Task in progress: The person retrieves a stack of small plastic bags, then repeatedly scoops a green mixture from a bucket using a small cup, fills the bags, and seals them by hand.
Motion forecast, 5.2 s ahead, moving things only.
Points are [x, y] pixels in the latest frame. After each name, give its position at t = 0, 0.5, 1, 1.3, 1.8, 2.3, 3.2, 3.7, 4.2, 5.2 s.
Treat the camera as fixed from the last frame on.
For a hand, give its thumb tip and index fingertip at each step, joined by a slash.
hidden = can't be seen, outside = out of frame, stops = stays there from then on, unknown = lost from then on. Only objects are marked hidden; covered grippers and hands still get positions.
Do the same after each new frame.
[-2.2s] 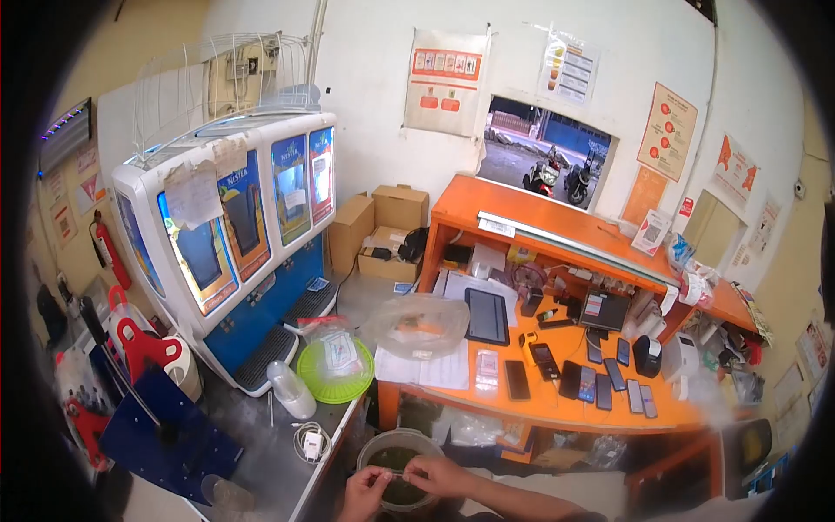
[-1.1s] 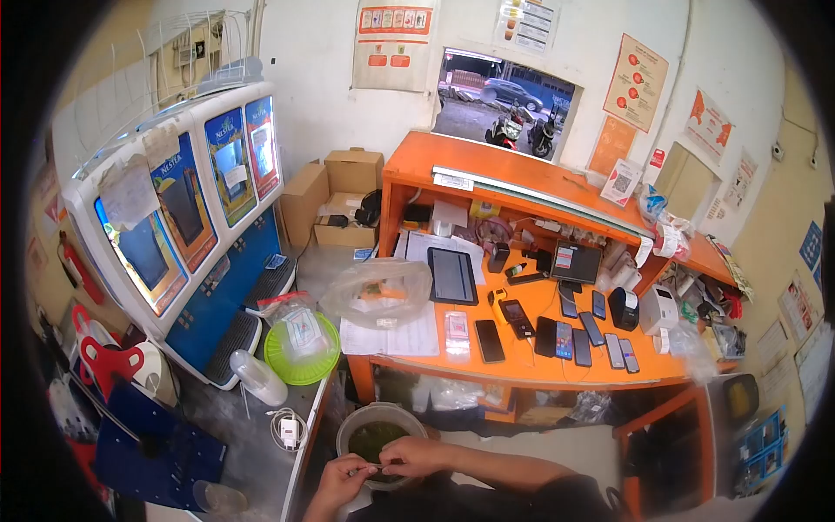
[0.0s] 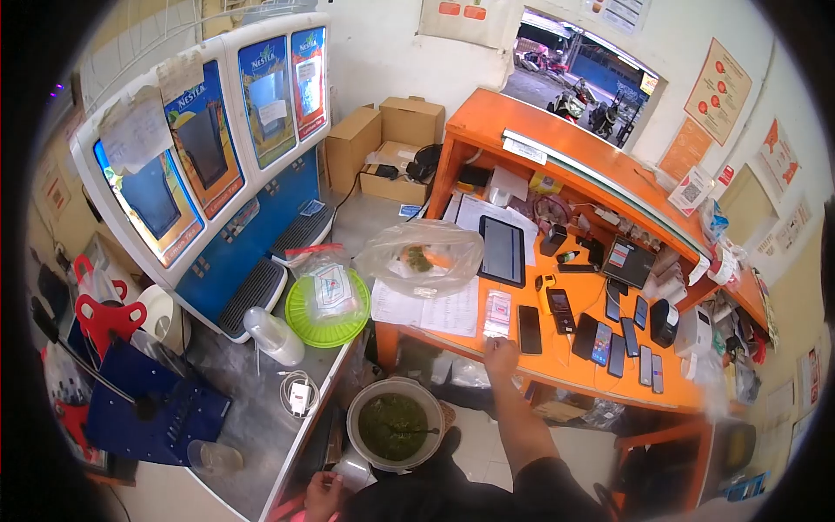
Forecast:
small plastic bag of green mixture: hidden [501, 345] [366, 421] [381, 468] [375, 452] [381, 454] [342, 470] [335, 467] [356, 442] [381, 424]
metal spoon: [417, 431] [417, 431] hidden hidden hidden hidden [393, 432] [401, 437] [407, 419] [399, 422]
left hand: [339, 478]/[336, 478] [351, 475]/[350, 475] [366, 423]/[377, 417] [377, 467]/[382, 469] [379, 458]/[374, 456] [378, 467]/[376, 466] [362, 475]/[344, 464] [356, 475]/[340, 457] [375, 452]/[359, 431] [398, 432]/[379, 414]
right hand: [489, 338]/[494, 341] [502, 348]/[502, 349] [380, 447]/[376, 437] [382, 463]/[379, 461] [378, 461]/[384, 459] [387, 456]/[395, 454] [408, 439]/[410, 438] [417, 446]/[418, 444] [417, 421]/[417, 416] [403, 428]/[403, 419]

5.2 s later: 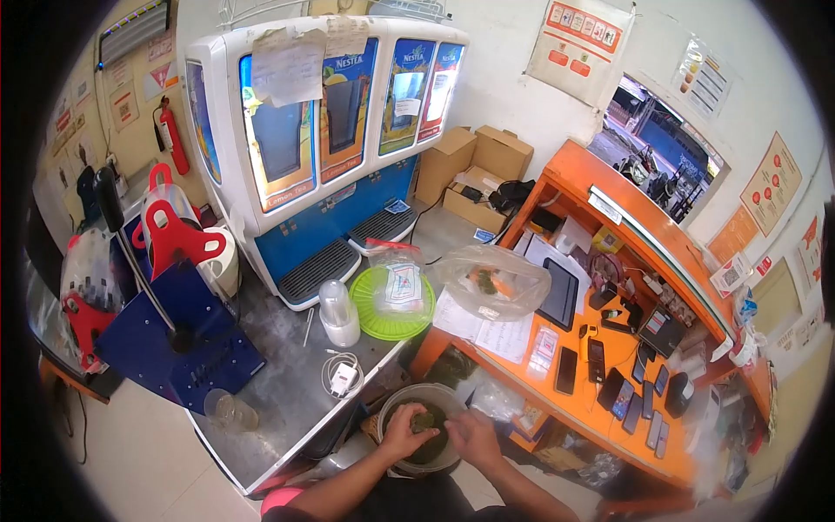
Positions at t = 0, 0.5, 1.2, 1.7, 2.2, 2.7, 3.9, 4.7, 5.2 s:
small plastic bag of green mixture: [423, 422] [431, 419] [436, 420] [428, 424] [430, 434] [421, 430] [416, 445] [491, 285] [491, 285]
left hand: [437, 432]/[423, 411] [431, 431]/[426, 404] [438, 425]/[428, 410] [431, 431]/[422, 413] [426, 431]/[429, 427] [425, 426]/[427, 426] [436, 447]/[434, 440] [405, 385]/[440, 397] [424, 435]/[415, 414]
right hand: [449, 428]/[450, 420] [433, 435]/[431, 430] [439, 437]/[434, 429] [433, 433]/[435, 425] [446, 436]/[452, 419] [449, 434]/[450, 431] [443, 445]/[447, 440] [433, 430]/[425, 406] [508, 383]/[505, 382]

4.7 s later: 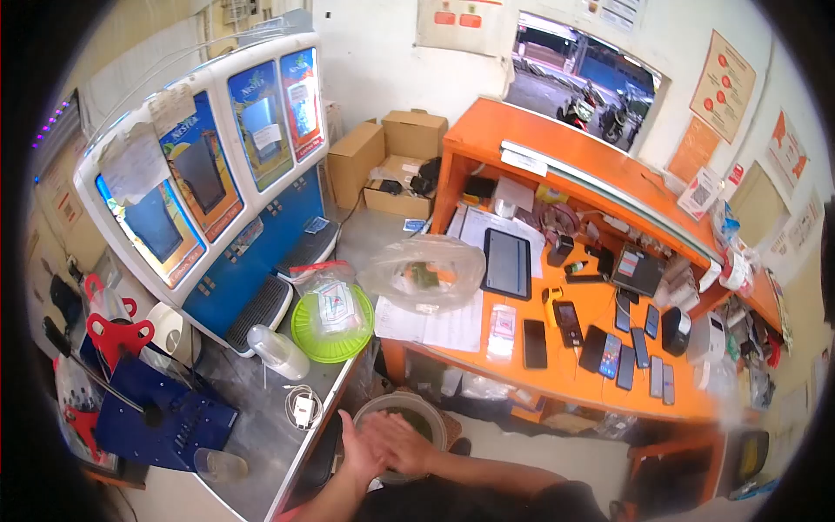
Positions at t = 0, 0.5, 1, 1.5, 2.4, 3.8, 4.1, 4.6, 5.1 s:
small plastic bag of green mixture: hidden hidden [501, 348] [389, 435] [379, 462] [379, 469] [369, 474] [344, 485] [339, 492]
left hand: [343, 411]/[389, 412] [382, 452]/[370, 433] [367, 476]/[356, 465] [381, 430]/[397, 430] [377, 465]/[379, 472] [385, 482]/[375, 467] [381, 476]/[369, 464] [360, 491]/[338, 481] [358, 500]/[339, 491]
right hand: [380, 450]/[370, 426] [461, 380]/[460, 378] [501, 354]/[505, 355] [399, 446]/[404, 440] [383, 470]/[386, 471] [387, 467]/[390, 459] [372, 486]/[364, 470] [415, 449]/[415, 444] [390, 447]/[397, 448]

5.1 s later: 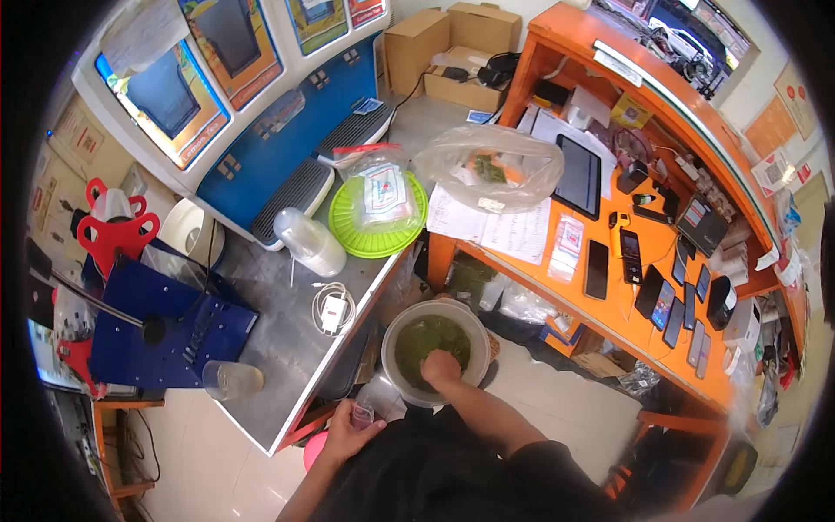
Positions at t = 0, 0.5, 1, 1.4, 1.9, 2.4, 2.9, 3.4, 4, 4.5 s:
small plastic bag of green mixture: [361, 415] [346, 417] [342, 418] [342, 419] [358, 411] [374, 391] [417, 359] [420, 358] [416, 362] [419, 370]
metal spoon: [439, 352] [442, 349] [448, 359] [453, 366] [457, 365] [460, 363] [457, 340] [459, 351] hidden hidden
left hand: [382, 425]/[362, 413] [374, 424]/[355, 412] [368, 424]/[350, 413] [369, 426]/[351, 411] [378, 421]/[357, 396] [395, 403]/[380, 382] [437, 380]/[435, 347] [439, 377]/[429, 349] [432, 375]/[417, 348] [405, 372]/[411, 368]
right hand: [424, 362]/[432, 365] [441, 360]/[443, 355] [440, 350]/[441, 340] [457, 373]/[460, 374] [465, 381]/[461, 379] [467, 373]/[463, 371] [472, 364]/[465, 353] [473, 377]/[467, 363] [425, 377]/[422, 368] [437, 380]/[439, 352]

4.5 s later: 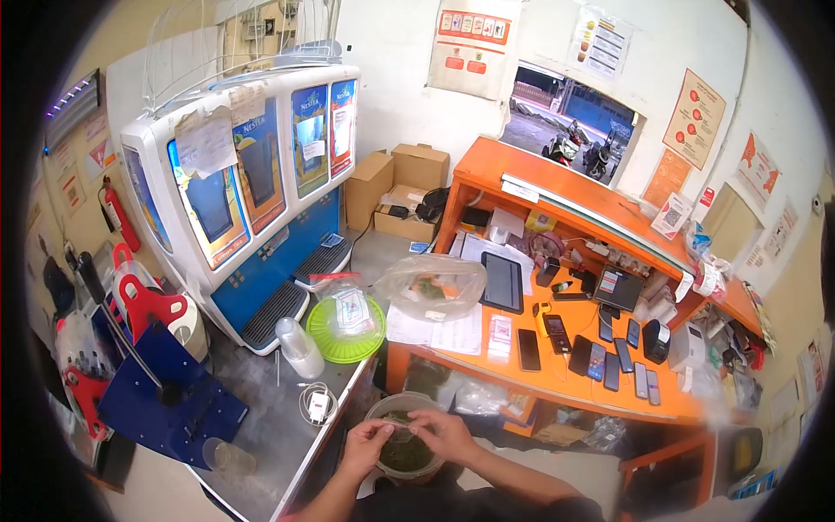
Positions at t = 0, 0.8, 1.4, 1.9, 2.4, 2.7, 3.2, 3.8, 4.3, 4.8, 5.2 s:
small plastic bag of green mixture: [401, 429] [397, 463] [434, 287] hidden hidden hidden hidden hidden hidden hidden hidden
small plastic bag of green mixture: hidden hidden hidden hidden [498, 355] [501, 353] [405, 444] [391, 438] [395, 454] [397, 459] [395, 462]
left hand: [391, 429]/[395, 427] [397, 459]/[396, 456] [362, 480]/[350, 477] [352, 504]/[344, 509] [348, 511]/[340, 516] [350, 512]/[340, 514] [405, 450]/[404, 442] [390, 446]/[389, 450] [393, 461]/[390, 461] [395, 469]/[384, 467] [407, 472]/[396, 456]
right hand: [417, 429]/[414, 410] [406, 463]/[415, 458] [442, 328]/[440, 330] [496, 360]/[501, 362] [502, 362]/[502, 362] [510, 353]/[512, 356] [402, 429]/[410, 437] [401, 457]/[398, 451] [397, 462]/[400, 466] [402, 463]/[405, 452] [398, 460]/[401, 456]

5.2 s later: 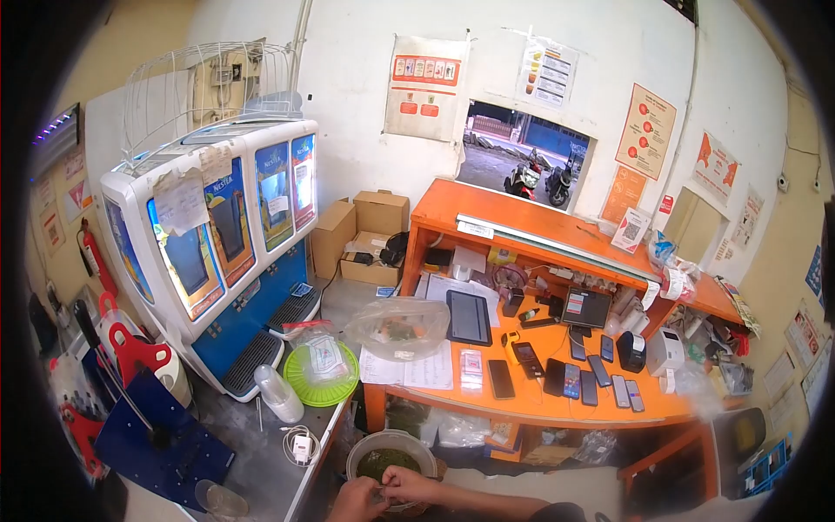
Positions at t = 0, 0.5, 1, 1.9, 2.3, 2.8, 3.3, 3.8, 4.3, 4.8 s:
small plastic bag of green mixture: [380, 493] [372, 495] [340, 516] [333, 520] [340, 514] [361, 477] [375, 462] [376, 467] stops
metal spoon: hidden hidden hidden [398, 485] [398, 471] [398, 448] [391, 447] [402, 453] hidden hidden
left hand: [392, 502]/[379, 487] [384, 503]/[367, 494] [354, 516]/[342, 519] [347, 520]/[333, 521] [355, 520]/[335, 515] [378, 488]/[363, 471] [393, 471]/[383, 453] [390, 473]/[375, 456] [390, 472]/[371, 453] [385, 478]/[373, 457]
right hand: [383, 492]/[386, 489] [380, 496]/[368, 495] [409, 485]/[409, 482] [409, 486]/[405, 487] [404, 484]/[404, 485] [408, 454]/[404, 451] [408, 455]/[399, 448] [414, 454]/[415, 451] [382, 470]/[380, 465] [386, 472]/[384, 468]

